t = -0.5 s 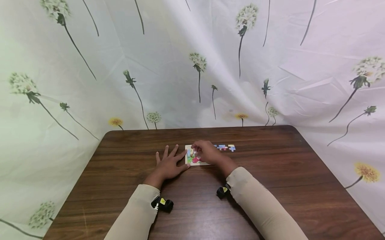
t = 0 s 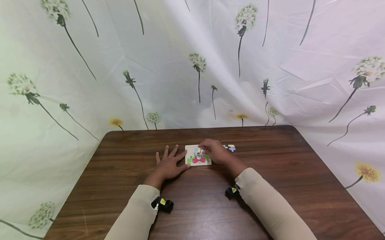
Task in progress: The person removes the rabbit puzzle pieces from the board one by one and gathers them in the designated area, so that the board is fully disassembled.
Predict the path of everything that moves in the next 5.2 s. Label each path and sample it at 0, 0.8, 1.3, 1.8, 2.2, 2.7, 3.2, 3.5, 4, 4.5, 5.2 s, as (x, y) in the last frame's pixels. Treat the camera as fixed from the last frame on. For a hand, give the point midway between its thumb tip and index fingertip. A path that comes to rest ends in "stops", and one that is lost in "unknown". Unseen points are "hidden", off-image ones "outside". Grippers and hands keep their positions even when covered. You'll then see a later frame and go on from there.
light blue and white puzzle piece: (199, 151) (211, 151) (214, 154) stops
right hand: (193, 150) (205, 150) (209, 153) (210, 154) (209, 156) (208, 155) (206, 153) (202, 152) (197, 151) (191, 152) (191, 154)

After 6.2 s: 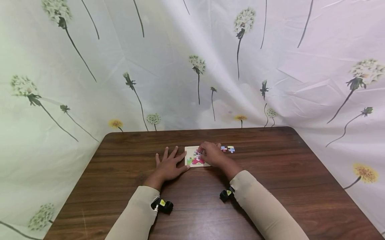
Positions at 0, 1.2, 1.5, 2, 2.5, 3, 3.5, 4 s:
rabbit face puzzle piece: (198, 155) (203, 153) (211, 153) (218, 154) (221, 156) stops
right hand: (190, 155) (196, 150) (202, 151) (210, 152) (215, 154) (215, 155) stops

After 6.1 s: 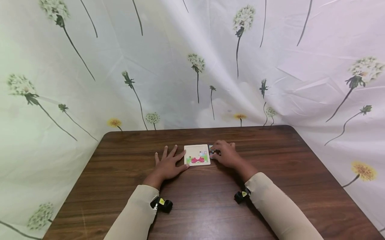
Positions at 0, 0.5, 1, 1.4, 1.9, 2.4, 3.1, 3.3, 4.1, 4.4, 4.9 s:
pale blue and pink puzzle piece: (204, 153) (204, 153) (203, 153) (203, 153) (203, 153) (202, 153) (202, 153) (203, 152) (216, 152) (223, 153) (228, 154)
right hand: (202, 153) (197, 153) (196, 154) (196, 154) (197, 154) (196, 152) (196, 153) (197, 151) (211, 152) (215, 153) (222, 154)

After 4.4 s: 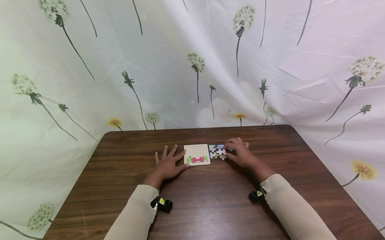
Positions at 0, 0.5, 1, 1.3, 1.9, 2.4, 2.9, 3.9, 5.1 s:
pale blue and pink puzzle piece: (223, 153) (228, 154) (230, 154) stops
right hand: (215, 153) (222, 154) (225, 154) (225, 155) (226, 155) (225, 154) (218, 153) (194, 154) (184, 160)

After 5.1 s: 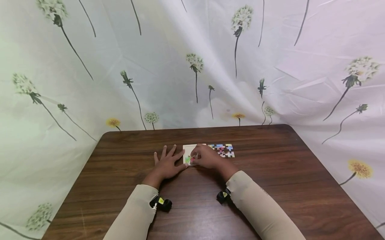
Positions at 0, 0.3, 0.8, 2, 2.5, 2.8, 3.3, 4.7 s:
green corner puzzle piece: (188, 160) (188, 160) (188, 160) (188, 159) (192, 159) (199, 158) (207, 159) (213, 164)
right hand: (183, 160) (182, 160) (182, 160) (183, 159) (188, 158) (194, 158) (203, 159) (207, 164)

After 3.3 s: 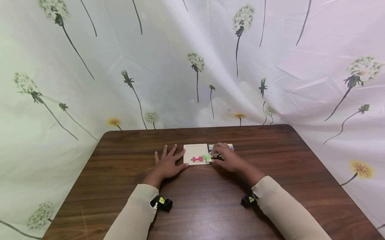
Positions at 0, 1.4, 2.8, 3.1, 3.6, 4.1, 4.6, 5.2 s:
green corner puzzle piece: (208, 159) (214, 163) (213, 165) hidden hidden hidden hidden hidden
right hand: (204, 159) (208, 164) (198, 159) (194, 157) (190, 158) stops

